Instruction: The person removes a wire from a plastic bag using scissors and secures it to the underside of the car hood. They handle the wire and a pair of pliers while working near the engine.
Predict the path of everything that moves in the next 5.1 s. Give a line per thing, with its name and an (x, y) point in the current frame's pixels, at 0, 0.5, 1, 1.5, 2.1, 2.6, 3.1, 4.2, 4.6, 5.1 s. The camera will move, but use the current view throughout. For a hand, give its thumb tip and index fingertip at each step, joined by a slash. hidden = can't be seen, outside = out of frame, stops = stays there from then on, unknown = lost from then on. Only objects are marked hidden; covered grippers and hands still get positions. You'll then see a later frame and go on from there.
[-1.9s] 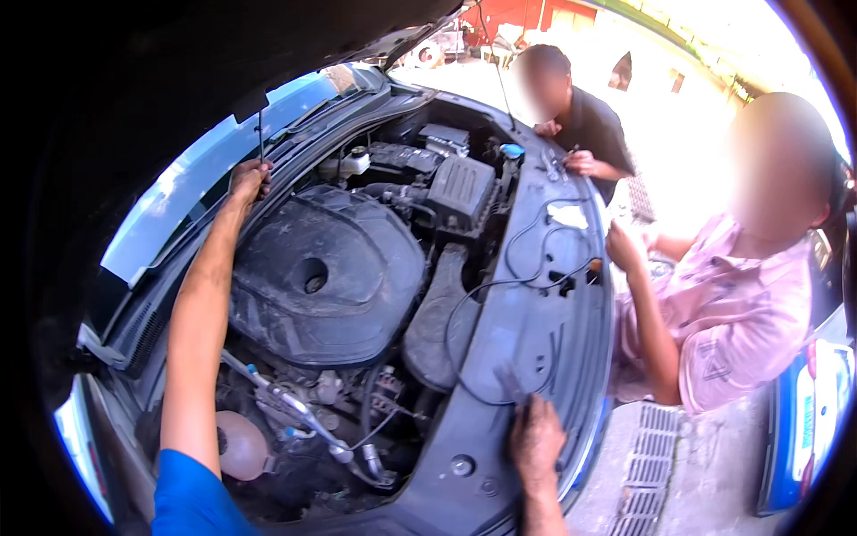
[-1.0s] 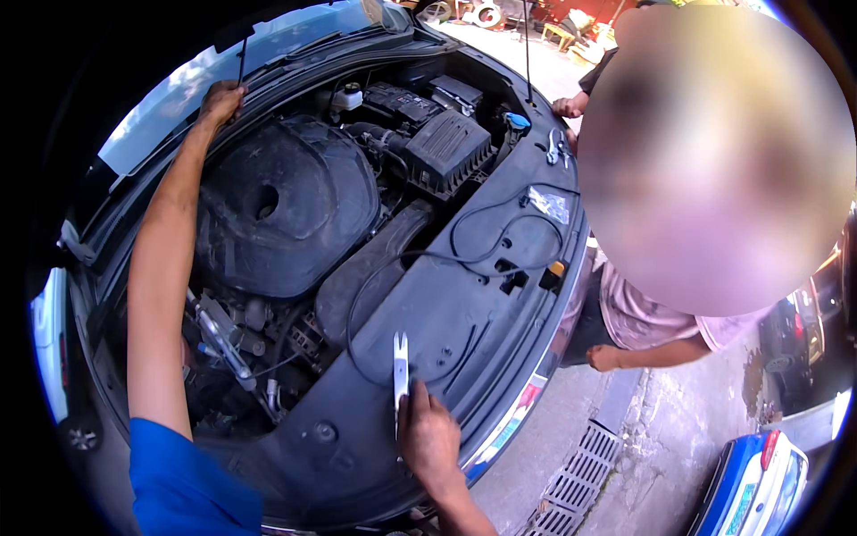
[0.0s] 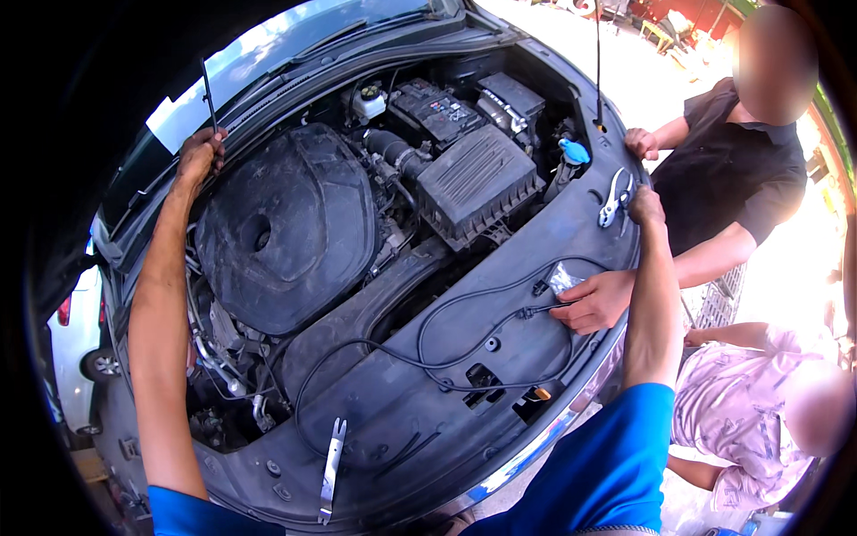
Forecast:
black-handled scissors: (627, 212) (622, 217) (617, 223) (614, 230) (568, 175) (221, 139) (208, 137) (201, 138) (299, 261) (460, 419)
left hand: (220, 133)/(225, 137) (215, 141)/(222, 142) (207, 131)/(214, 134) (210, 128)/(214, 130) (196, 133)/(203, 126) (197, 138)/(204, 143) (194, 140)/(202, 142) (199, 145)/(205, 147) (122, 295)/(131, 274) (157, 495)/(153, 485)
right hand: (639, 200)/(639, 194) (618, 207)/(627, 206) (621, 225)/(619, 213) (622, 232)/(619, 219) (562, 192)/(565, 167) (203, 150)/(222, 154) (193, 145)/(209, 148) (189, 146)/(201, 148) (288, 288)/(290, 261) (454, 442)/(443, 409)

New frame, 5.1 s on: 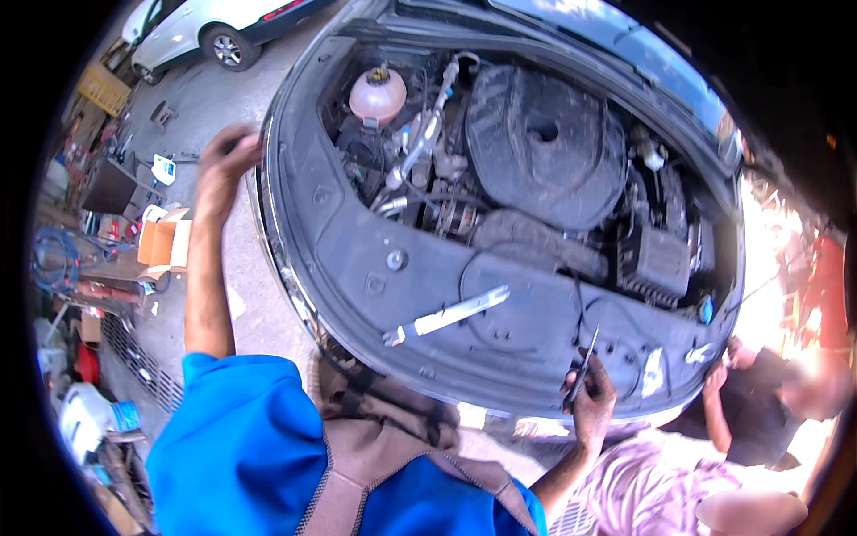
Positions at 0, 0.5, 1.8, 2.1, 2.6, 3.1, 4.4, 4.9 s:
black-handled scissors: (584, 366) (560, 390) (568, 404) (606, 422) (661, 384) (661, 377) (665, 383) (665, 383)
small clear plastic bag: (652, 371) (652, 371) (652, 371) (652, 371) (652, 371) (647, 372) (651, 382) (639, 391)
left hand: (252, 140)/(254, 132) (220, 351)/(221, 350) (441, 326)/(456, 296) (497, 332)/(511, 311) (639, 361)/(647, 357) (637, 355)/(643, 356) (658, 372)/(657, 361) (651, 384)/(641, 385)
right hand: (573, 375)/(584, 351) (548, 403)/(566, 388) (549, 413)/(573, 408) (592, 427)/(612, 425) (658, 393)/(663, 394) (655, 387)/(668, 378) (657, 391)/(660, 387) (644, 394)/(647, 389)

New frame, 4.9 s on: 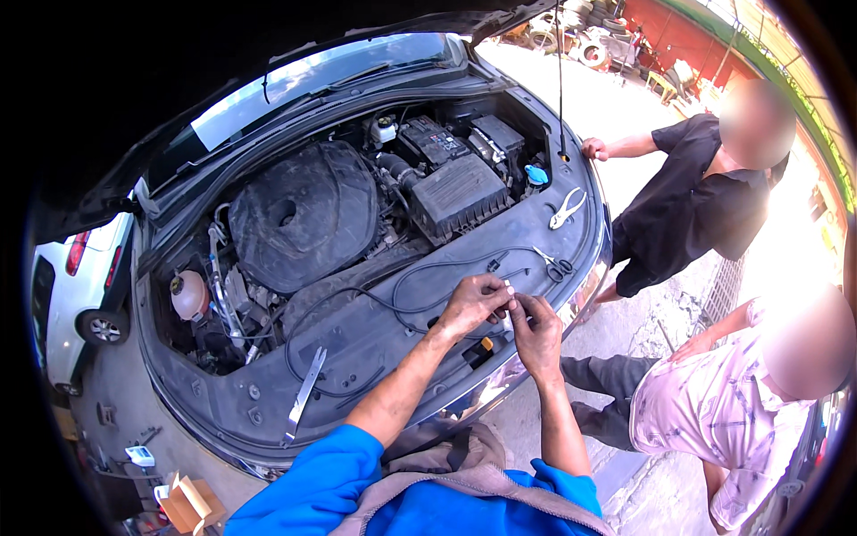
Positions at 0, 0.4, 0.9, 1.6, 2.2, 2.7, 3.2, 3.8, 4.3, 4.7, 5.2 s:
small clear plastic bag: (509, 306) (509, 305) (511, 305) (515, 304) (528, 312) (525, 313) (519, 303) (500, 306) (497, 306) (487, 312) (482, 306)
left hand: (512, 288)/(510, 298) (511, 288)/(508, 293) (514, 290)/(508, 293) (511, 300)/(509, 301) (517, 317)/(507, 312) (516, 317)/(510, 310) (485, 285)/(504, 286) (470, 283)/(488, 288) (461, 277)/(482, 299) (482, 305)/(480, 298) (471, 295)/(474, 291)
right hand: (514, 303)/(515, 296) (515, 301)/(512, 300) (515, 302)/(513, 299) (512, 315)/(521, 314) (542, 312)/(551, 312) (516, 316)/(530, 291) (518, 306)/(514, 291) (499, 303)/(506, 294) (498, 308)/(503, 295) (488, 308)/(493, 299) (514, 314)/(527, 309)

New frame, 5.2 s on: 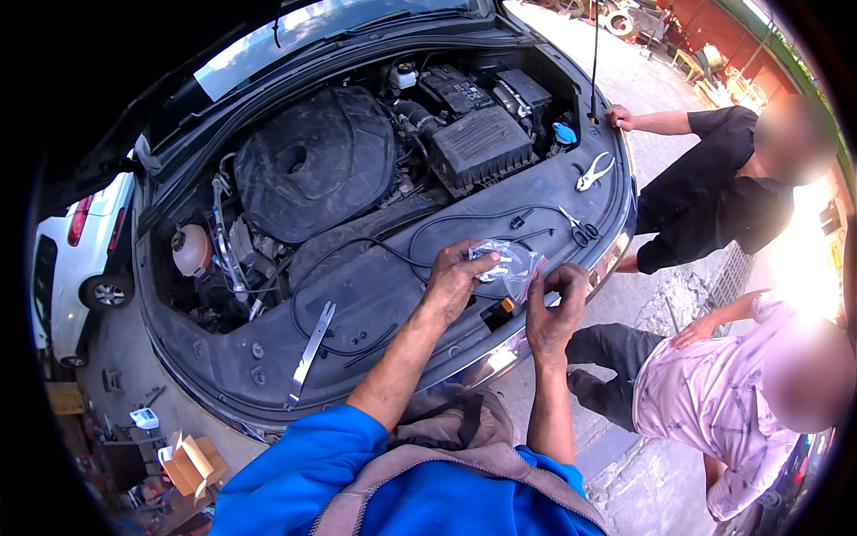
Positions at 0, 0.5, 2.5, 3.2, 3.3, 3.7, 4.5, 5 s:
small clear plastic bag: (509, 267) (501, 265) (574, 240) (563, 243) stops
small white connector: hidden hidden hidden (318, 261) (238, 316) (233, 381) (278, 386) hidden
forked metal pry tool: (311, 352) (311, 352) (311, 352) (311, 352) (311, 352) (311, 352) (311, 352) (325, 342)
left hand: (498, 254)/(499, 250) (501, 261)/(499, 255) (563, 243)/(556, 228) (311, 267)/(319, 275) (240, 321)/(248, 321) (225, 379)/(236, 387) (276, 389)/(282, 387) (317, 385)/(315, 377)
right hand: (539, 277)/(553, 274) (513, 280)/(522, 265) (600, 280)/(593, 282) (378, 237)/(376, 235) (365, 251)/(364, 247) (388, 340)/(386, 335) (398, 337)/(391, 330) (387, 346)/(382, 342)

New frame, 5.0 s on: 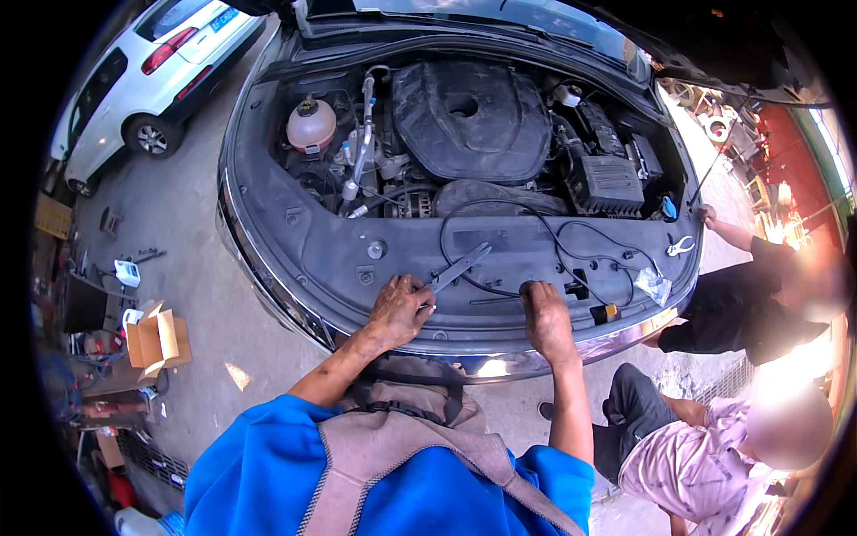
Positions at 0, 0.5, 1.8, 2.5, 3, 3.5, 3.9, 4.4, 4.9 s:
black-handled scissors: (662, 268) (662, 268) (662, 268) (662, 268) (662, 268) (666, 266) (670, 265) (674, 263) (488, 195)
long thin black hose: (533, 209) (537, 211) (540, 207) (540, 198) (536, 205) (501, 203) (494, 201) (524, 203) (530, 205)
small white connector: hidden hidden hidden hidden (409, 236) (385, 229) (378, 233) (414, 231) (418, 186)
forked metal pry tool: (450, 273) (437, 272) (381, 264) stops
left hand: (428, 310)/(428, 302) (410, 304)/(409, 299) (344, 279)/(347, 274) (426, 252)/(433, 253) (399, 232)/(411, 240) (380, 224)/(390, 230) (376, 223)/(386, 231) (411, 228)/(416, 240) (416, 181)/(418, 194)
right hand: (528, 298)/(527, 293) (521, 298)/(522, 295) (558, 285)/(553, 277) (469, 327)/(469, 318) (639, 282)/(634, 281) (681, 284)/(683, 283) (682, 279)/(684, 283) (661, 263)/(673, 245) (482, 200)/(488, 165)

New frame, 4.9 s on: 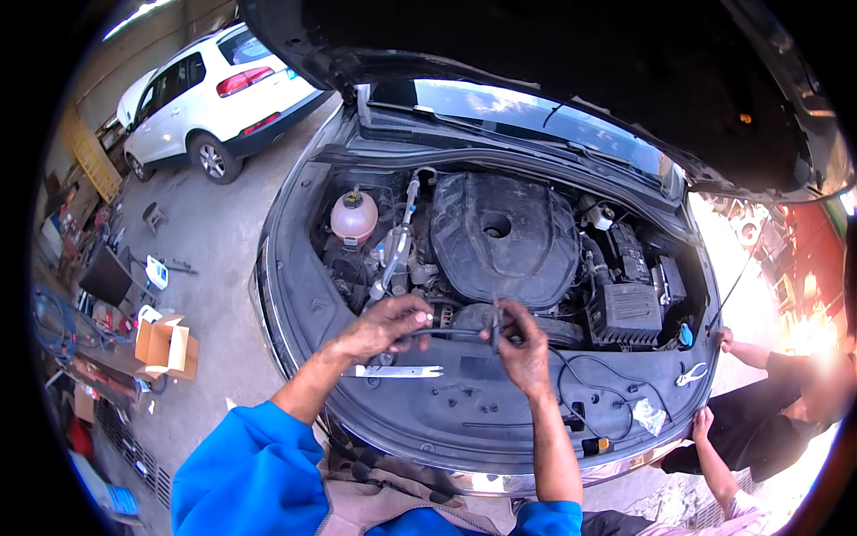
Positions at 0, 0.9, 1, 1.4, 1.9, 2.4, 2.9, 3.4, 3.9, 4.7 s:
black-handled scissors: (497, 328) (501, 332) (487, 343) (480, 355) (486, 355) (450, 405) (448, 386) (450, 380) (449, 383) (438, 398)
long thin black hose: (536, 342) (474, 332) (469, 345) (462, 352) (474, 354) (493, 353) (493, 355) (453, 356) (473, 354) (480, 362)
small white connector: (428, 318) (328, 323) (328, 351) (347, 372) (446, 344) (431, 357) (427, 361) (368, 318) (416, 361) (409, 363)
left hand: (426, 314)/(428, 324) (328, 323)/(330, 329) (327, 346)/(329, 353) (344, 365)/(338, 368) (446, 345)/(444, 347) (433, 359)/(432, 361) (429, 362)/(426, 367) (372, 319)/(378, 321) (431, 369)/(426, 368) (426, 377)/(424, 373)
right hand: (489, 334)/(499, 303) (490, 338)/(501, 310) (484, 350)/(490, 322) (480, 361)/(481, 334) (483, 364)/(491, 331) (442, 407)/(436, 408) (437, 389)/(434, 392) (444, 381)/(439, 387) (442, 385)/(438, 388) (425, 402)/(426, 403)

